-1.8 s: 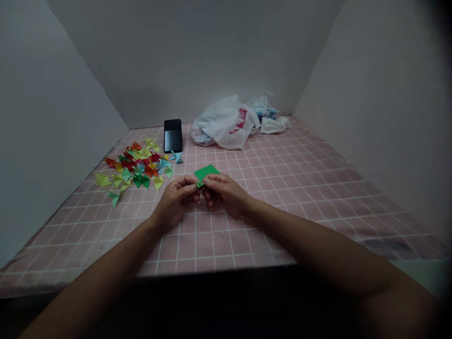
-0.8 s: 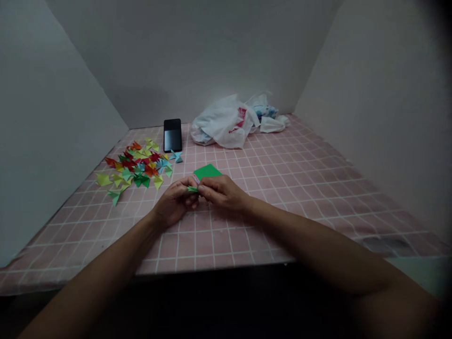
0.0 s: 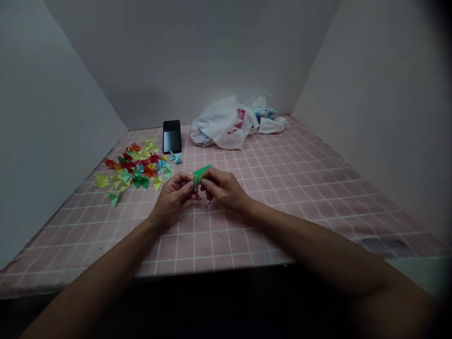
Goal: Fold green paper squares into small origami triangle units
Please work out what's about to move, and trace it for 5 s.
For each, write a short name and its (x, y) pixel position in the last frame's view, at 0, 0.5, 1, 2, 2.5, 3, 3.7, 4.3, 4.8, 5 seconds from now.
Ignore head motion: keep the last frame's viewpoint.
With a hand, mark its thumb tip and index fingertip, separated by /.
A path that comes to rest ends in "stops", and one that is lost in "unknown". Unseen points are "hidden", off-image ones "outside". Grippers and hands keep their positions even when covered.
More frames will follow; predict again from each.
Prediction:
left hand: (196, 183)/(192, 183) (198, 185)/(195, 187) (196, 186)/(195, 186) (195, 186)/(194, 186) (197, 188)/(197, 188) (204, 193)/(200, 195) (203, 188)/(200, 195) (199, 183)/(194, 193) stops
right hand: (200, 181)/(203, 187) (197, 185)/(197, 182) (196, 188)/(194, 181) (196, 188)/(197, 183) (197, 187)/(202, 186) (195, 188)/(203, 189) (202, 180)/(210, 187) (195, 188)/(194, 180) (199, 186)/(197, 183) (200, 184)/(197, 183)

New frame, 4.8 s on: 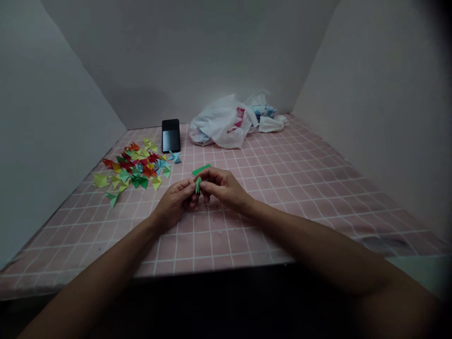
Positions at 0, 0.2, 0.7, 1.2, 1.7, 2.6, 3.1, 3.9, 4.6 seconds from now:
left hand: (199, 184)/(196, 193) (199, 185)/(195, 193) (198, 184)/(196, 193) (198, 182)/(193, 192) (201, 189)/(196, 196) (196, 183)/(195, 189) (197, 182)/(189, 182) (198, 184)/(192, 183) (198, 184)/(193, 185)
right hand: (198, 185)/(196, 182) (198, 184)/(196, 183) (197, 186)/(195, 182) (196, 190)/(193, 178) (195, 188)/(200, 186) (196, 182)/(200, 183) (196, 185)/(199, 185) (199, 186)/(199, 187) (200, 186)/(202, 191)

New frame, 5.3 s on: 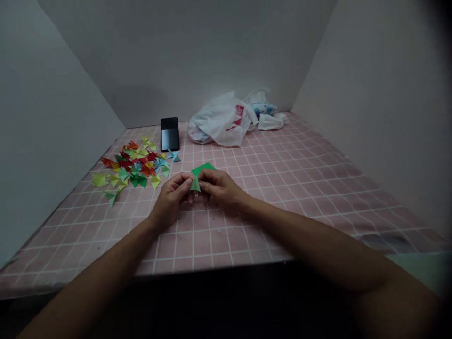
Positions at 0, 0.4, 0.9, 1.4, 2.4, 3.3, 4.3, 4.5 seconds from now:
left hand: (195, 181)/(194, 184) (195, 181)/(195, 184) (196, 183)/(195, 183) (195, 184)/(193, 188) (193, 182)/(194, 180) (197, 188)/(194, 191) (201, 189)/(197, 192) (202, 189)/(196, 193)
right hand: (195, 184)/(199, 189) (195, 184)/(199, 188) (197, 184)/(201, 190) (198, 188)/(205, 192) (196, 177)/(202, 180) (193, 185)/(199, 184) (196, 182)/(201, 186) (198, 179)/(205, 186)

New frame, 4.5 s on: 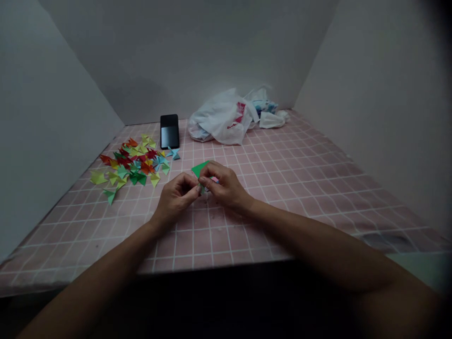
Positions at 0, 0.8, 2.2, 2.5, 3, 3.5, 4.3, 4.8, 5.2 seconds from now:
small folded green origami paper: (201, 188) (198, 184) (196, 175) (195, 175) (195, 175) (196, 176) (197, 180) stops
left hand: (203, 188)/(197, 191) (198, 183)/(192, 185) (196, 180)/(194, 184) (197, 182)/(194, 179) (195, 181)/(195, 178) (196, 182)/(194, 179) stops

